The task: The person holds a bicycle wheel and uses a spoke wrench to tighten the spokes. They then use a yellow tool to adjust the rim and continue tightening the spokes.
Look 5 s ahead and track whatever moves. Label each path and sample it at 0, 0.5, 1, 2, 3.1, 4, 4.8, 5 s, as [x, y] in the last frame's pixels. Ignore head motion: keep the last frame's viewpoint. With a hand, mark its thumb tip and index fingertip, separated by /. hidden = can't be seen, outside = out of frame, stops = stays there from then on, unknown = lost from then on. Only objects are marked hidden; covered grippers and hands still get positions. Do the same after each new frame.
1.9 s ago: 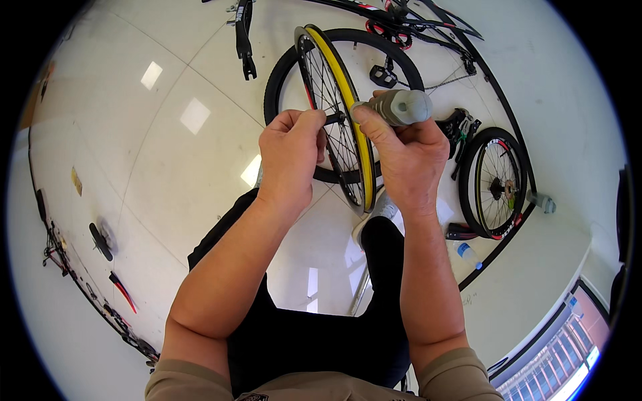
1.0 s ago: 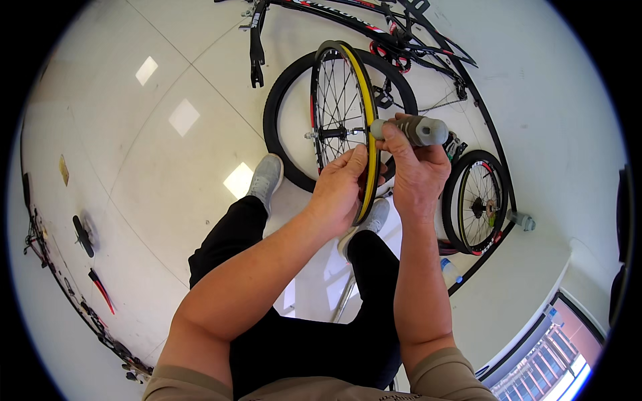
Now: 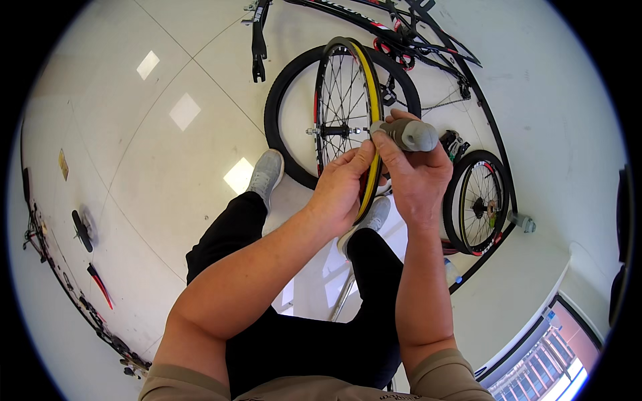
bicycle wheel with yellow rim tape: [347, 130] [346, 131] [348, 131] [347, 128] [332, 117] [333, 121] [342, 128] [341, 131]
gray-handled screwdriver: [401, 134] [404, 137] [411, 140] [440, 141] [374, 149] [407, 134] [422, 151] [419, 147]
left hand: [365, 136]/[381, 150] [368, 140]/[384, 154] [369, 141]/[384, 154] [352, 132]/[361, 150] [305, 96]/[311, 97] [310, 97]/[323, 106] [341, 113]/[339, 111] [342, 117]/[338, 114]
right hand: [385, 136]/[400, 116] [405, 137]/[423, 112] [415, 135]/[431, 112] [479, 146]/[462, 131] [388, 156]/[382, 149] [419, 142]/[417, 134] [414, 139]/[433, 133] [400, 142]/[423, 124]

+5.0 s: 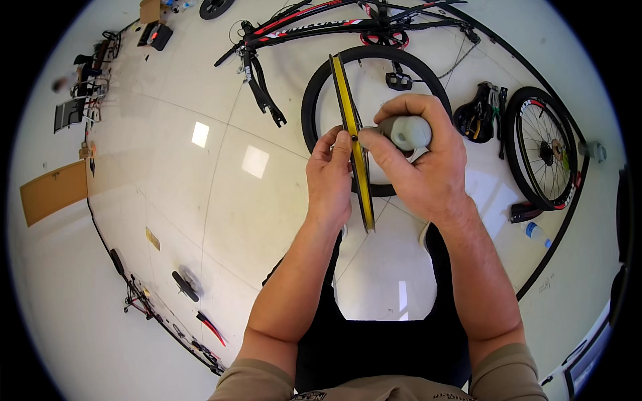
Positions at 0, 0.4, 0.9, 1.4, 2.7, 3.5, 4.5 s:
gray-handled screwdriver: [396, 133] [362, 134] [358, 133] [358, 142] [360, 142] [383, 131] [376, 143]
left hand: [343, 132]/[346, 129] [329, 131]/[348, 129] [321, 129]/[358, 131] [320, 132]/[353, 133] [321, 133]/[358, 134] [343, 130]/[372, 136] [338, 126]/[368, 132]
right hand: [377, 138]/[388, 110] [369, 153]/[365, 112] [384, 152]/[377, 98] [387, 161]/[367, 109] [365, 165]/[363, 117] [373, 147]/[378, 112] [375, 160]/[373, 122]

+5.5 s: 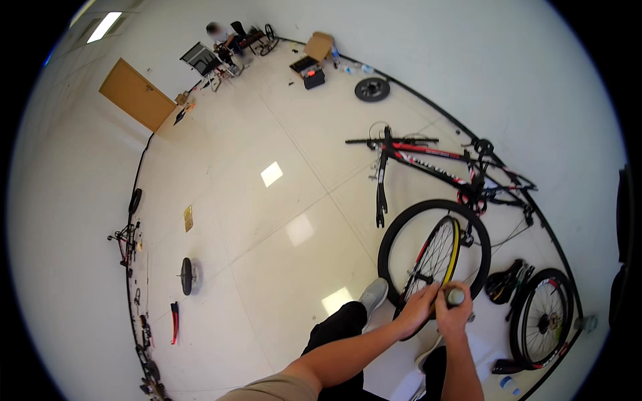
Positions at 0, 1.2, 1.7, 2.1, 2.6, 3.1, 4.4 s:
bicycle wheel with yellow rim tape: [431, 277] [429, 315] [430, 314] [425, 308] [426, 315] [419, 320] [402, 324]
gray-handled screwdriver: [452, 295] [416, 360] [413, 362] [406, 365] [403, 373] [402, 369] outside
left hand: [431, 283]/[442, 289] [424, 331]/[429, 333] [424, 332]/[426, 330] [422, 330]/[425, 323] [420, 334]/[421, 326] [421, 335]/[425, 334] [387, 324]/[393, 326]
right hand: [438, 293]/[446, 286] [404, 359]/[414, 352] [403, 363]/[412, 353] [399, 366]/[405, 355] [395, 373]/[402, 362] [397, 371]/[400, 359] outside

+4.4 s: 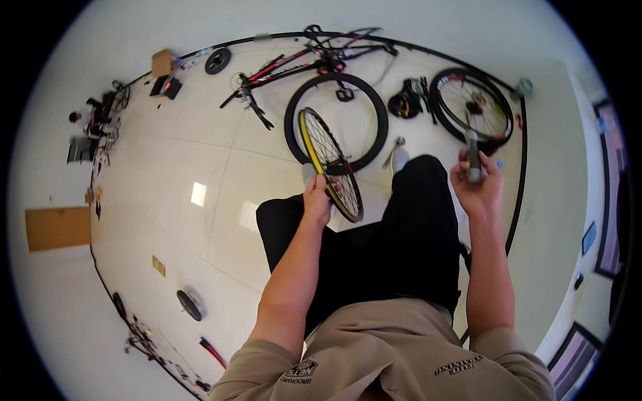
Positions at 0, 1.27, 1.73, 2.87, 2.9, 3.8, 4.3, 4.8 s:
left hand: [320, 174]/[328, 173] [323, 181]/[329, 177] [334, 182]/[334, 175] [340, 181]/[337, 170] [340, 181]/[337, 170] [338, 181]/[340, 175] [339, 182]/[339, 177] [325, 181]/[332, 180]
right hand: [482, 153]/[470, 149] [474, 147]/[468, 151] [475, 151]/[468, 154] [475, 148]/[469, 152] [475, 148]/[469, 152] [474, 148]/[469, 152] stops

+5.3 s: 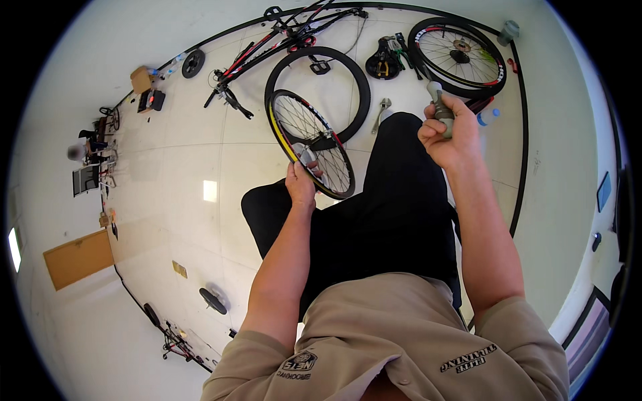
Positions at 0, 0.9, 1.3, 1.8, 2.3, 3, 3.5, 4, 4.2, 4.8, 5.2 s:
gray-handled screwdriver: [440, 106] [440, 105] [448, 101] [448, 97] [453, 101] [451, 99] [449, 97] [449, 99] [450, 99] [454, 99] [457, 104]
left hand: [297, 161]/[303, 156] [300, 162]/[306, 157] [299, 162]/[306, 159] [301, 162]/[306, 157] [300, 161]/[309, 160] [302, 161]/[309, 158] [302, 162]/[307, 156] [306, 165]/[310, 159] [310, 163]/[312, 156] [325, 159]/[331, 156] [323, 160]/[329, 157]
right hand: [443, 98]/[437, 100] [444, 98]/[438, 100] [452, 95]/[444, 97] [453, 92]/[444, 95] [458, 95]/[448, 96] [456, 93]/[447, 93] [456, 91]/[446, 92] [455, 93]/[447, 94] [456, 94]/[447, 95] [459, 94]/[448, 93] [464, 101]/[452, 99]

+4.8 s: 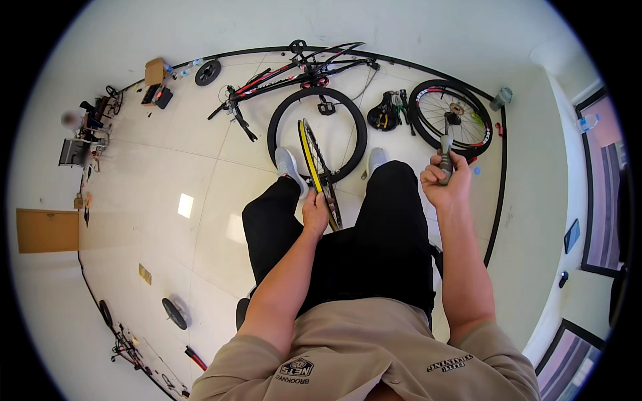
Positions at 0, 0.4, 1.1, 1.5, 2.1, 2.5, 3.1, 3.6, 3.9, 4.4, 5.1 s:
bicycle wheel with yellow rim tape: [320, 176] [318, 174] [320, 176] [321, 178] [320, 182] [320, 181] [318, 173] [301, 120] [305, 129] [304, 132] [315, 139]
gray-handled screwdriver: [445, 155] [447, 160] [449, 157] [447, 155] [446, 159] [433, 155] [339, 154] [326, 114] [320, 118] [319, 130] [329, 115]
left hand: [320, 193]/[326, 191] [318, 194]/[324, 193] [325, 193]/[321, 186] [329, 197]/[323, 186] [320, 186]/[316, 183] [309, 164]/[301, 158] [307, 140]/[310, 138] [308, 126]/[310, 122] [312, 137]/[316, 138] [294, 122]/[301, 126] [321, 135]/[326, 150]
right hand: [450, 152]/[441, 150] [454, 158]/[444, 155] [455, 153]/[445, 152] [452, 152]/[442, 151] [451, 154]/[441, 153] [438, 152]/[426, 149] [331, 146]/[333, 152] [318, 111]/[313, 114] [309, 118]/[312, 123] [310, 129]/[314, 139] [321, 111]/[321, 118]

